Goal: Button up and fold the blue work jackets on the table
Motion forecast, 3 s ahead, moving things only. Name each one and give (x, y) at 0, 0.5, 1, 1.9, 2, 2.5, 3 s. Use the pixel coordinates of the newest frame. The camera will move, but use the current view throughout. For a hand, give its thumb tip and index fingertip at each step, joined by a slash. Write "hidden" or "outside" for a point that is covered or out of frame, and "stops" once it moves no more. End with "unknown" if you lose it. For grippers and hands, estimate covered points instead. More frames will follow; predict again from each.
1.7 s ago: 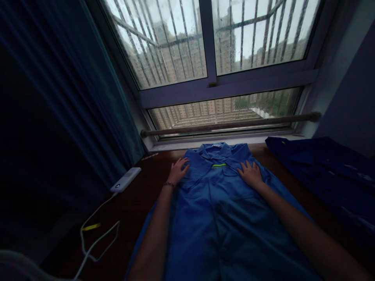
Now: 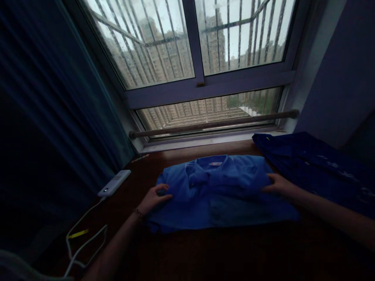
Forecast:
light blue work jacket: (218, 194) (221, 196) (216, 196) (216, 198) (216, 197) (215, 198) (215, 201)
left hand: (171, 193)/(169, 188) (176, 193)/(175, 191) (160, 208)/(158, 207) (157, 219)/(148, 211) (157, 219)/(147, 211) (158, 220)/(147, 208) (154, 217)/(142, 209)
right hand: (262, 185)/(256, 175) (260, 188)/(256, 187) (269, 205)/(264, 201) (277, 209)/(285, 194) (278, 209)/(287, 193) (277, 210)/(284, 194) (280, 222)/(278, 201)

